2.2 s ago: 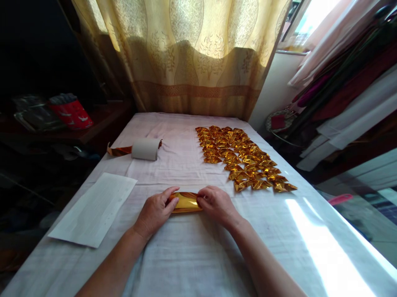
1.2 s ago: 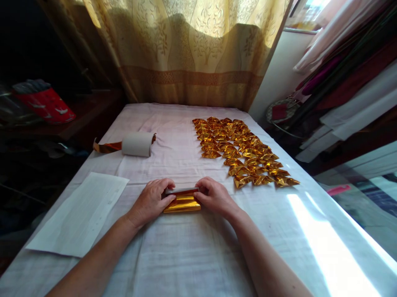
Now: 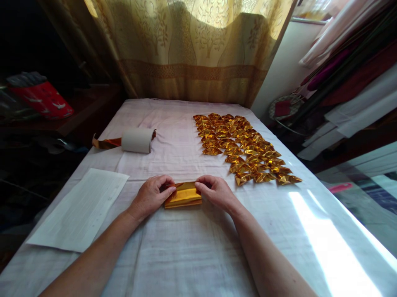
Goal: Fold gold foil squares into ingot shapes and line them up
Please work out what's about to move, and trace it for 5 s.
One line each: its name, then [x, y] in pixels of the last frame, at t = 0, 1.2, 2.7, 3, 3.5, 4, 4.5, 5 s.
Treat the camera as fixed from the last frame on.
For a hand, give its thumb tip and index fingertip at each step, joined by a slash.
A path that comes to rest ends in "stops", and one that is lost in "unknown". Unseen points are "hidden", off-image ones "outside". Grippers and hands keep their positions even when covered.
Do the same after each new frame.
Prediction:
left hand: [173, 188]/[172, 188] [174, 188]/[176, 187] [180, 203]/[175, 195] [180, 204]/[175, 193] [180, 204]/[175, 194] [189, 204]/[177, 195] [166, 204]/[175, 193] [162, 202]/[175, 193]
right hand: [197, 184]/[194, 190] [196, 185]/[193, 186] [186, 198]/[185, 197] [183, 202]/[187, 200] [198, 205]/[197, 199] [197, 204]/[197, 198] [198, 204]/[197, 198] [198, 199]/[196, 197]

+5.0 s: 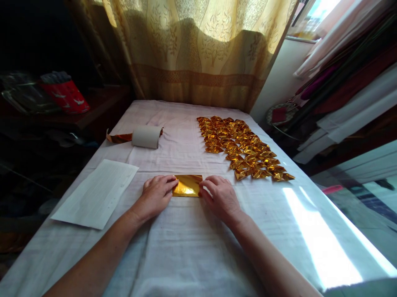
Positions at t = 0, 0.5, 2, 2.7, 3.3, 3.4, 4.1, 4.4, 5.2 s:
left hand: [169, 191]/[180, 185] [170, 192]/[179, 183] [181, 192]/[184, 188] [175, 187]/[173, 189] [172, 186]/[171, 188] [172, 185]/[171, 187] [172, 184]/[170, 187] [171, 185]/[171, 186] [190, 200]/[191, 188]
right hand: [202, 189]/[199, 188] [179, 191]/[181, 175] [202, 188]/[196, 183] [198, 187]/[196, 191] [196, 183]/[200, 189] [196, 183]/[200, 189] [195, 182]/[199, 187] [195, 181]/[199, 184] [193, 183]/[196, 184]

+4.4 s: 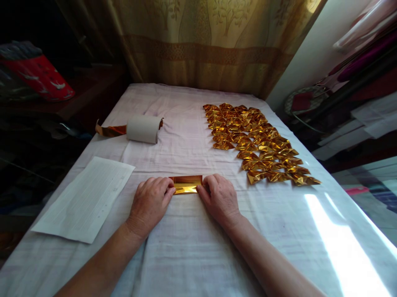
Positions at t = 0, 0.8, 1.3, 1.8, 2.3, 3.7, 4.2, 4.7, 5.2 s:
gold foil sheet with white backing: [186, 185] [185, 183] [185, 185] [181, 182] [186, 184] [187, 185] [198, 179] [197, 192] [194, 190]
left hand: [172, 188]/[171, 189] [194, 208]/[195, 193] [171, 210]/[177, 195] [172, 209]/[178, 195] [170, 208]/[178, 194] [175, 207]/[180, 195] [188, 194]/[192, 189] [182, 196]/[195, 192] [183, 207]/[190, 202]
right hand: [200, 184]/[203, 187] [197, 185]/[200, 186] [198, 184]/[201, 186] [176, 206]/[175, 186] [195, 203]/[195, 186] [206, 190]/[203, 187] [201, 200]/[193, 191] [210, 193]/[205, 192] [204, 200]/[203, 203]

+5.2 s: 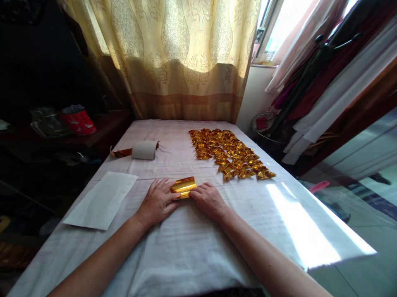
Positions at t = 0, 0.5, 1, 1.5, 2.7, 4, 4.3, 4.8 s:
left hand: [176, 201]/[181, 197] [176, 198]/[176, 201] [174, 195]/[176, 190] [177, 199]/[184, 196] [179, 203]/[183, 199] [176, 204]/[179, 200] [173, 194]/[173, 188] [174, 195]/[175, 194]
right hand: [191, 195]/[192, 198] [192, 194]/[190, 191] [194, 189]/[192, 183] [195, 189]/[192, 183] [194, 208]/[189, 193] [196, 207]/[191, 193] [198, 198]/[192, 191] [197, 193]/[193, 189]

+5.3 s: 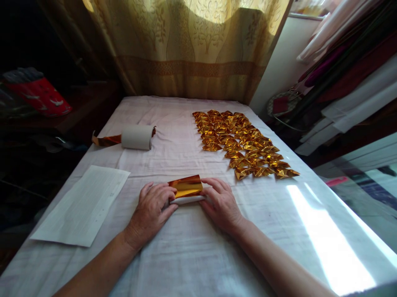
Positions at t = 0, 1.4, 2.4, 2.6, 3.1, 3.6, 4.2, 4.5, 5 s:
left hand: [173, 202]/[173, 202] [185, 216]/[186, 194] [178, 200]/[180, 201] [177, 198]/[179, 189] [188, 219]/[195, 202] [189, 222]/[194, 203] stops
right hand: [204, 198]/[200, 196] [202, 205]/[199, 181] [202, 197]/[199, 201] [201, 192]/[200, 196] [200, 190]/[198, 192] [200, 189]/[198, 191] [200, 190]/[198, 187] [195, 194]/[197, 188] [208, 196]/[197, 186]

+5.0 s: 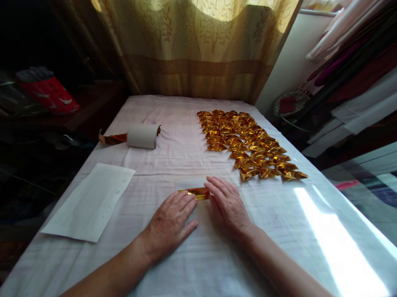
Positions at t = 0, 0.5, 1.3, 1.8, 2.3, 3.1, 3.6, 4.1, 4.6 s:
left hand: [196, 221]/[197, 202] [189, 222]/[193, 202] [183, 208]/[191, 201] [187, 210]/[193, 198] [185, 202]/[188, 197] [184, 192]/[184, 194] [185, 189]/[180, 193] stops
right hand: [212, 196]/[202, 185] [199, 212]/[195, 192] [205, 211]/[200, 190] [195, 217]/[190, 193] [205, 204]/[202, 187] [191, 195]/[191, 196] [191, 190]/[193, 194] [191, 191]/[192, 193] [190, 194]/[191, 195]

